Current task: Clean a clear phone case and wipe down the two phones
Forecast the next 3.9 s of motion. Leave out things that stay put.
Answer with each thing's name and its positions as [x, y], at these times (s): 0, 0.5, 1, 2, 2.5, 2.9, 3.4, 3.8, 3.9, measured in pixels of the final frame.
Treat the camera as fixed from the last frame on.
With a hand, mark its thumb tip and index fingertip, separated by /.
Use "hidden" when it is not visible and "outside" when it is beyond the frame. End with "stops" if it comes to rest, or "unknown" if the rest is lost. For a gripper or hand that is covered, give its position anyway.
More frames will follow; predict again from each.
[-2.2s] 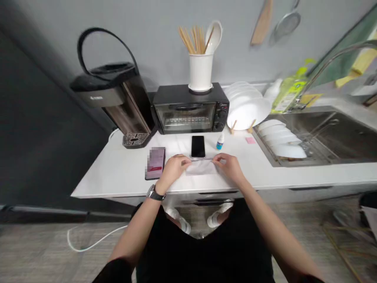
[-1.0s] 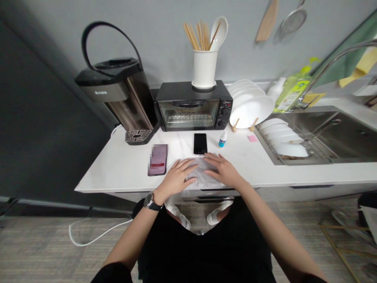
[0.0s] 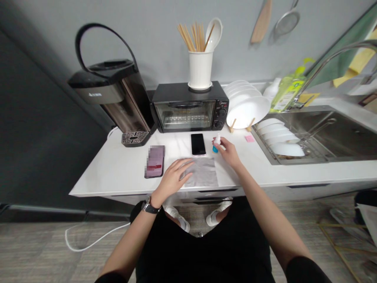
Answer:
small white and blue spray bottle: [216, 145] [214, 180] [207, 170] [226, 148] [226, 139] stops
left hand: [192, 173]/[196, 163] [201, 163]/[207, 154] [195, 181]/[191, 155] [194, 181]/[193, 158] [192, 172]/[195, 162] [208, 146]/[193, 142] [193, 151]/[190, 135] [198, 153]/[199, 139] [198, 154]/[199, 139]
right hand: [214, 143]/[213, 141] [212, 172]/[201, 165] [205, 172]/[196, 163] [222, 153]/[223, 137] [239, 152]/[242, 142] [217, 158]/[211, 157] [211, 155]/[206, 152] [205, 135]/[202, 142] [206, 136]/[203, 142]

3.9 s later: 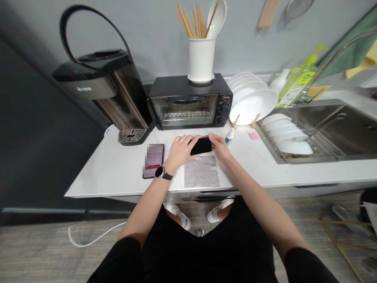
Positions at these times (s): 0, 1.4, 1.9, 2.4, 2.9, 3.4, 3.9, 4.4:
grey cleaning cloth: [201, 171] [201, 171] [201, 171] [201, 171] [201, 171] [201, 171] [201, 171] [228, 171]
black smartphone: [200, 145] [194, 139] [198, 139] [172, 137] [200, 140] stops
clear phone case: [200, 146] [196, 140] [201, 143] [199, 140] [214, 164] [215, 162] [206, 160] [201, 162]
left hand: [198, 154]/[200, 137] [198, 149]/[190, 126] [202, 149]/[193, 127] [178, 134]/[168, 120] [204, 147]/[202, 131] [203, 150]/[203, 137] [206, 176]/[200, 153] [196, 174]/[192, 151]
right hand: [208, 134]/[204, 140] [204, 136]/[200, 140] [208, 131]/[204, 139] [217, 132]/[208, 137] [233, 147]/[224, 153] [233, 147]/[224, 154] [224, 151]/[214, 154] [239, 161]/[233, 161]

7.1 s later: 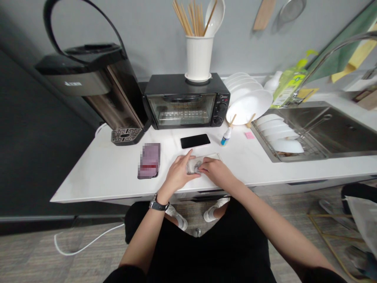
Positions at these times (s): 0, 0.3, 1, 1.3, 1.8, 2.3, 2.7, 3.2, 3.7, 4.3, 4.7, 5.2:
grey cleaning cloth: [197, 166] [217, 158] [203, 165] [213, 156] [192, 167] [212, 156] [192, 166] [216, 158] [198, 167] [197, 160] [199, 166] [211, 156]
right hand: [202, 169]/[201, 174] [221, 158]/[219, 161] [207, 166]/[207, 171] [216, 156]/[214, 159] [195, 170]/[195, 174] [216, 156]/[214, 159] [193, 169]/[191, 174] [221, 158]/[219, 160] [199, 168]/[199, 173] [200, 161]/[198, 162] [203, 169]/[202, 172] [216, 157]/[213, 158]

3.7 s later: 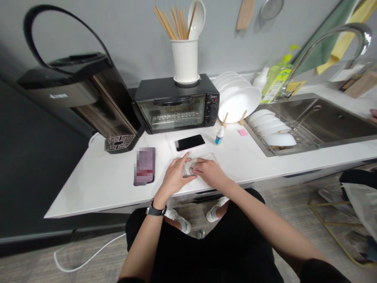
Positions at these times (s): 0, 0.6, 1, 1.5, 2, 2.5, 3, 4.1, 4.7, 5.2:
grey cleaning cloth: [193, 168] [192, 162] [194, 167] [206, 157] [196, 167] [203, 157] [201, 165] [213, 160] [188, 170] [207, 157]
right hand: [195, 170]/[195, 174] [195, 162]/[194, 164] [199, 170]/[198, 173] [211, 157]/[209, 158] [202, 168]/[202, 173] [204, 157]/[204, 161] [207, 166]/[207, 170] [218, 159]/[217, 163] [192, 173]/[193, 176] [210, 159]/[208, 161]

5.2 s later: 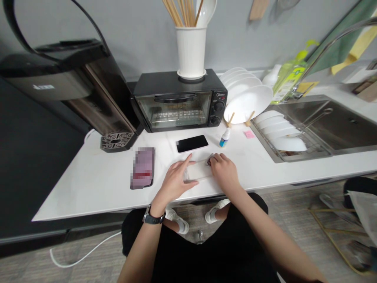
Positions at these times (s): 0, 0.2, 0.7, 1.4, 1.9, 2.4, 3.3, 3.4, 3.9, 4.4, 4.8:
grey cleaning cloth: [210, 161] [188, 172] [212, 168] [191, 175] [210, 161] [193, 175] [195, 172] [201, 173] [199, 164] [204, 171] [201, 164]
right hand: [214, 163]/[211, 165] [192, 170]/[191, 173] [218, 169]/[218, 172] [195, 180]/[195, 183] [213, 163]/[212, 165] [199, 178]/[198, 180] [199, 177]/[199, 181] [207, 174]/[206, 177] [203, 165]/[201, 169] [213, 171]/[212, 175] [202, 165]/[201, 169]

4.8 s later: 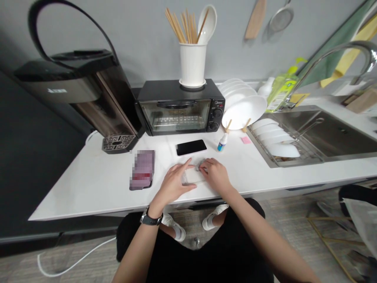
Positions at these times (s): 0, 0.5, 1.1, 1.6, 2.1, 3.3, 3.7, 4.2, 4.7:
grey cleaning cloth: [199, 167] [203, 173] [187, 176] [214, 167] [188, 177] [215, 166] [185, 176] [213, 167] [188, 178]
right hand: [200, 168]/[199, 171] [210, 174]/[209, 179] [188, 177]/[189, 181] [220, 167]/[220, 170] [193, 181]/[193, 183] [220, 167]/[218, 170] [190, 178]/[189, 181] [220, 166]/[217, 169] [191, 177]/[189, 185]

